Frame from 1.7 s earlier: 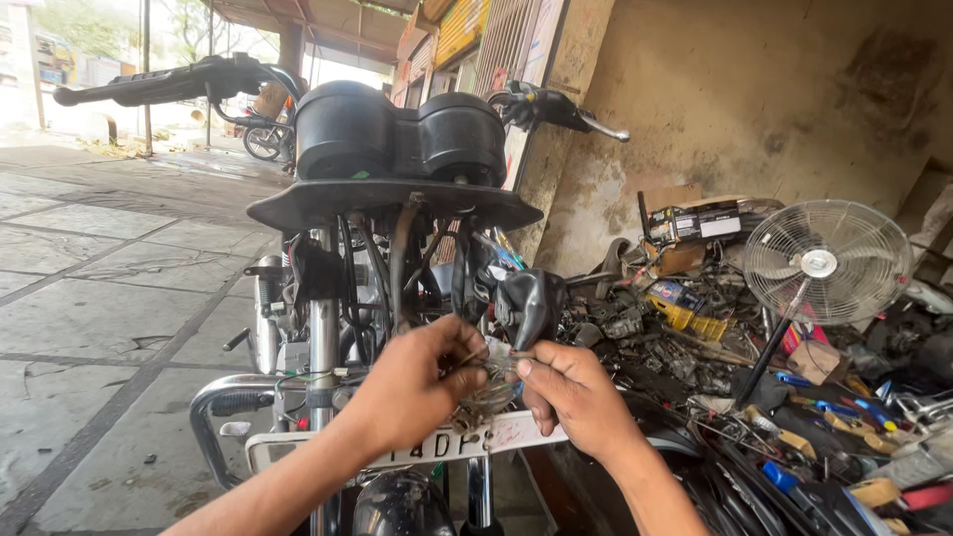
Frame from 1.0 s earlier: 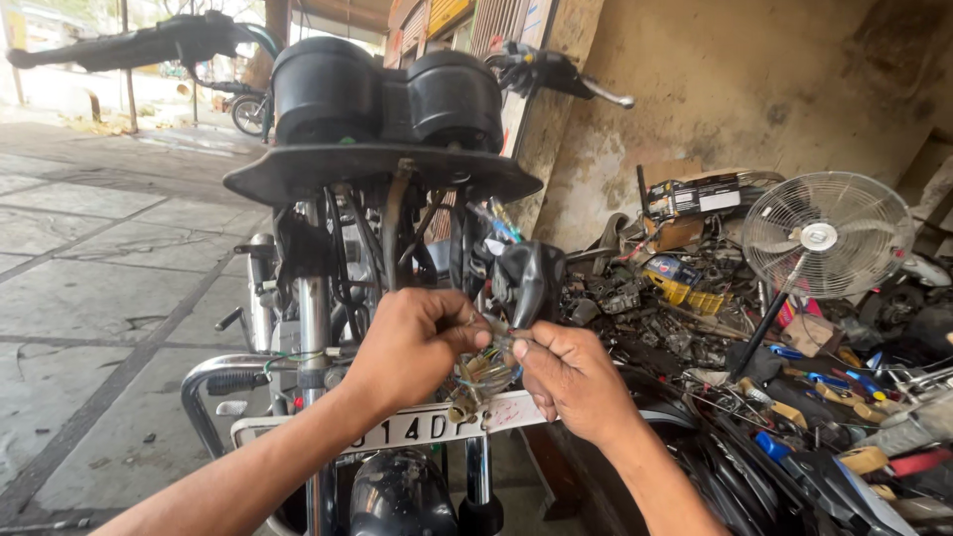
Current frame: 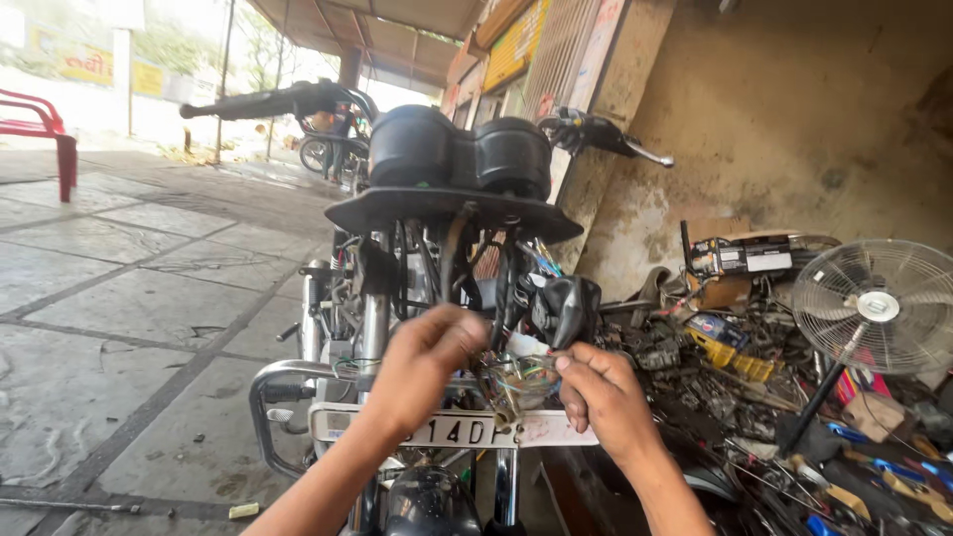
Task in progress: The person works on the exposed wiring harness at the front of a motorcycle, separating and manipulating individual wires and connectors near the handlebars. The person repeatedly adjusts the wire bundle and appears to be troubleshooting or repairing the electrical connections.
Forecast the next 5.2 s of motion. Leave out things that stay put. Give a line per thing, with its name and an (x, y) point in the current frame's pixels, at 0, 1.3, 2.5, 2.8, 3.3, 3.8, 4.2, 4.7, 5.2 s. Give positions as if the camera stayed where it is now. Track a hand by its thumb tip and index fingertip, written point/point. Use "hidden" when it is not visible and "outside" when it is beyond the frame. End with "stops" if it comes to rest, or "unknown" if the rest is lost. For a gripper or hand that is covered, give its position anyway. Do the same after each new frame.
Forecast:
multicolored wiring harness with connectors: (518, 380) (509, 364) (520, 366) (519, 368) (514, 366) (507, 364) (519, 367) (517, 366) (512, 357)
left hand: (477, 329)/(483, 335) (433, 300)/(444, 308) (454, 318)/(458, 328) (482, 352)/(480, 350) (457, 390)/(462, 344) (444, 348)/(441, 323) (476, 361)/(436, 323) (481, 362)/(442, 322) (469, 349)/(461, 340)
right hand: (564, 359)/(556, 380) (544, 384)/(535, 344) (471, 425)/(465, 433) (455, 424)/(443, 432) (441, 444)/(438, 426) (503, 408)/(512, 398) (474, 426)/(489, 392) (478, 422)/(482, 418) (475, 418)/(481, 408)

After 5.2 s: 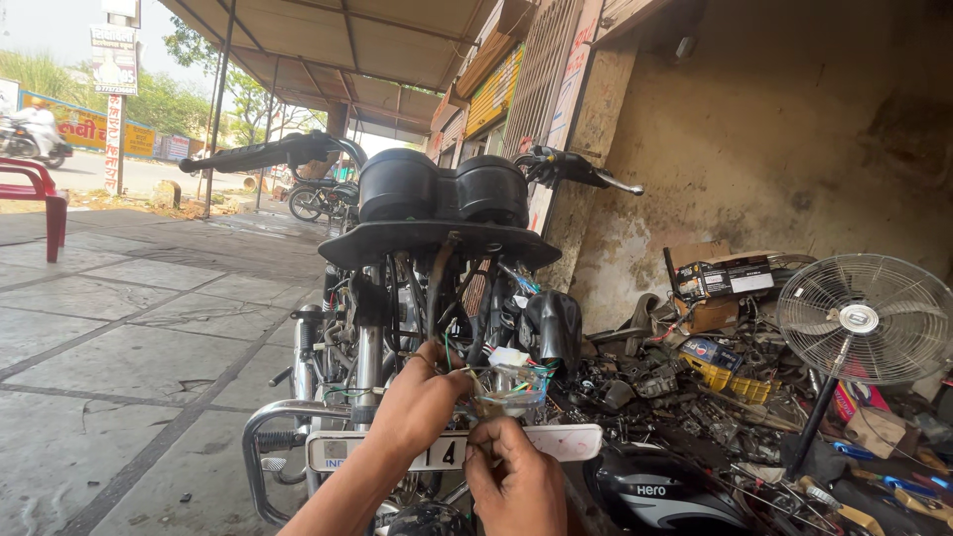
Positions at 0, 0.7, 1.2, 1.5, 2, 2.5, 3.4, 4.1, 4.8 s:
left hand: (463, 381)/(454, 373) (448, 399)/(454, 369) (435, 384)/(442, 355) (436, 383)/(439, 355) (441, 387)/(459, 368) (419, 347)/(473, 360) (452, 373)/(479, 369) (452, 355)/(474, 374) (446, 360)/(463, 380)
right hand: (473, 452)/(478, 442) (508, 446)/(502, 447) (523, 398)/(507, 388) (565, 398)/(546, 406) (581, 400)/(558, 408) (586, 406)/(564, 406) (597, 424)/(597, 406) (585, 428)/(578, 412) (561, 405)/(562, 411)

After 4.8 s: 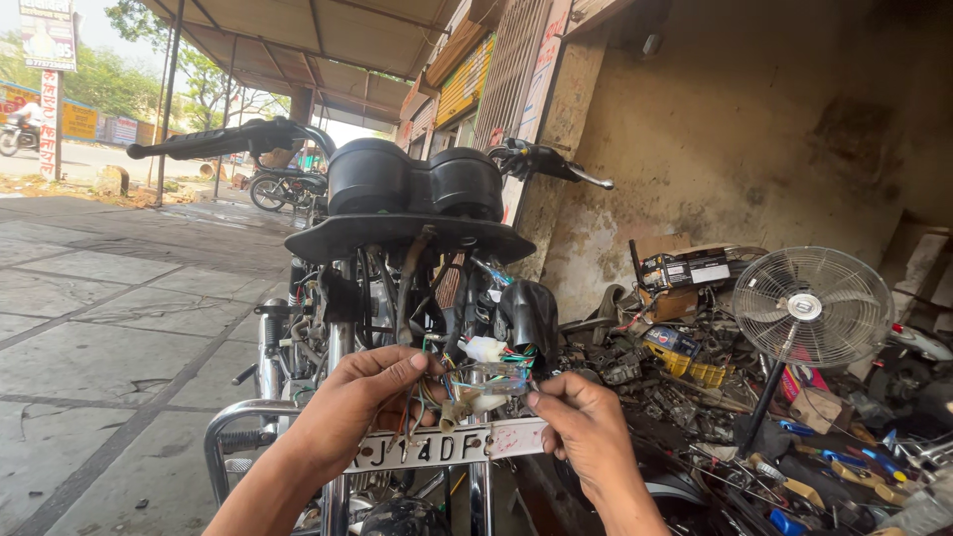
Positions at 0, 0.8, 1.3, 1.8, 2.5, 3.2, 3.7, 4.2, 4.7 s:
multicolored wiring harness with connectors: (482, 381) (482, 378) (484, 379) (494, 384) (495, 386) (489, 381) (500, 384) (495, 394) (518, 409)
left hand: (419, 355)/(437, 374) (392, 343)/(412, 364) (410, 354)/(433, 356) (447, 380)/(463, 370) (441, 404)/(468, 370) (430, 366)/(444, 370) (408, 357)/(453, 366) (454, 397)/(448, 386) (490, 441)/(480, 358)
right hand: (534, 396)/(534, 402) (570, 379)/(561, 403) (570, 386)/(558, 407) (569, 392)/(555, 409) (565, 401)/(554, 394) (533, 398)/(522, 394) (558, 397)/(546, 392) (553, 408)/(541, 410) (599, 336)/(616, 289)

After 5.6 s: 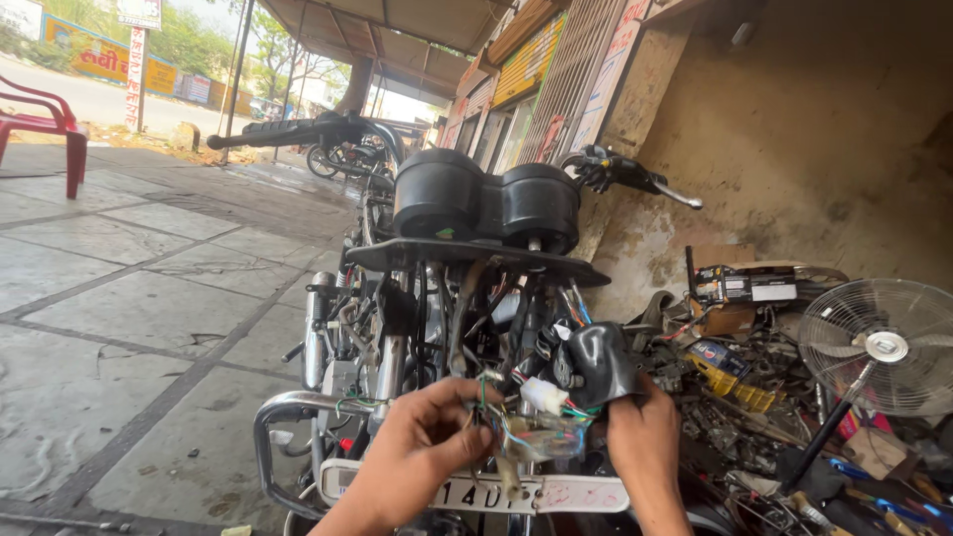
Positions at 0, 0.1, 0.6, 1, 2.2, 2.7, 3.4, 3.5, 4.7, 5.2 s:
multicolored wiring harness with connectors: (536, 430) (529, 423) (560, 304) (560, 288) (534, 381) stops
left hand: (491, 434)/(497, 402) (480, 426)/(490, 394) (533, 227)/(540, 239) (527, 219)/(533, 237) (485, 387)/(491, 354) (417, 422)/(403, 373) (469, 498)/(473, 478) (471, 498)/(466, 485) (546, 455)/(532, 448) (549, 436)/(537, 431)
right hand: (618, 380)/(614, 379) (606, 397)/(608, 377) (604, 401)/(576, 421) (583, 403)/(589, 411) (428, 493)/(407, 496) (450, 504)/(430, 493) (480, 504)/(490, 479) (487, 499)/(503, 481) (572, 397)/(568, 391) (580, 398)/(583, 396)

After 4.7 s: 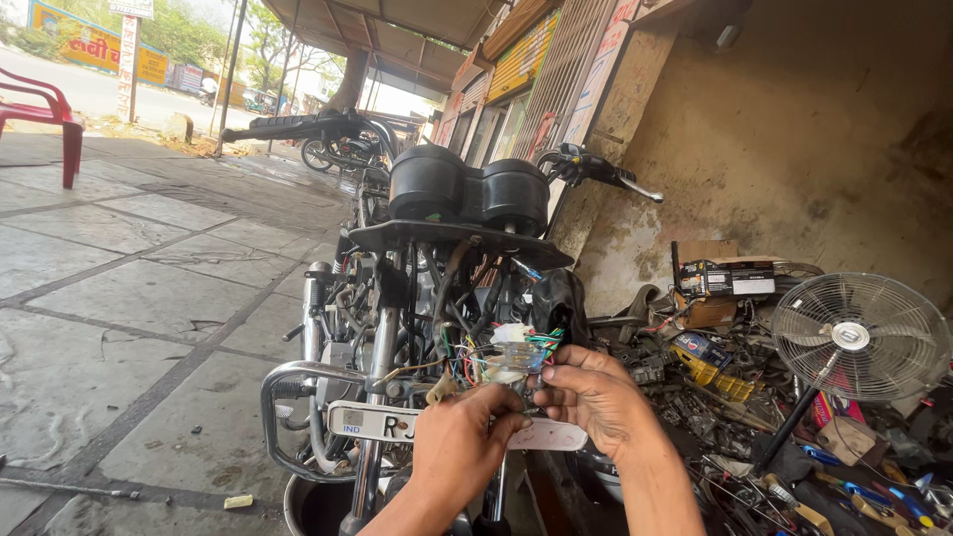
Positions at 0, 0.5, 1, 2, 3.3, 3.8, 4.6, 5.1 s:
multicolored wiring harness with connectors: (506, 357) (509, 360) (513, 360) (509, 362) (529, 356) (508, 373) (511, 375) (525, 380)
left hand: (523, 420)/(511, 415) (525, 402)/(515, 399) (529, 401)/(517, 400) (515, 401)/(512, 393) (539, 398)/(532, 389) (511, 420)/(514, 407) (510, 415)/(510, 405) (517, 422)/(522, 411)
right hand: (548, 371)/(545, 366) (555, 373)/(558, 370) (553, 374)/(557, 374) (544, 379)/(547, 380) (573, 383)/(577, 374) (541, 395)/(541, 391) (543, 392)/(540, 390) (557, 402)/(553, 393)

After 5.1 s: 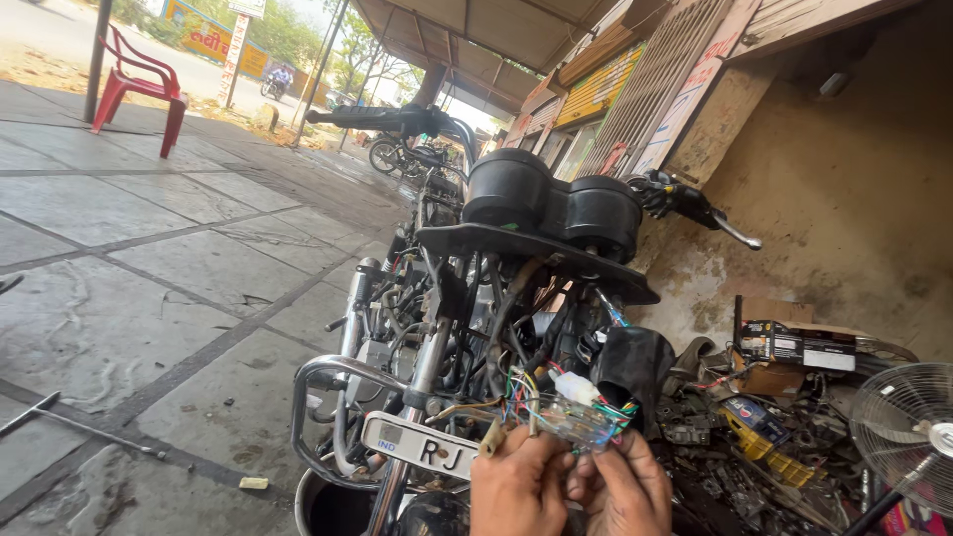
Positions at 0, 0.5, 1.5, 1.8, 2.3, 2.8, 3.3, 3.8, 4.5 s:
multicolored wiring harness with connectors: (566, 417) (559, 405) (581, 418) (571, 402) (566, 404) (551, 405) (548, 400) (548, 403) (564, 392)
left hand: (554, 462)/(561, 451) (561, 461)/(561, 454) (577, 465)/(575, 463) (535, 484)/(543, 441) (526, 496)/(533, 456) (531, 486)/(526, 469) (521, 492)/(519, 475) (446, 389)/(445, 379) (502, 355)/(518, 368)
right hand: (597, 448)/(593, 436) (599, 421)/(589, 430) (611, 429)/(607, 430) (620, 418)/(600, 428) (617, 409)/(594, 411) (590, 433)/(589, 429) (524, 497)/(529, 459) (545, 468)/(540, 458) (541, 466)/(533, 462)

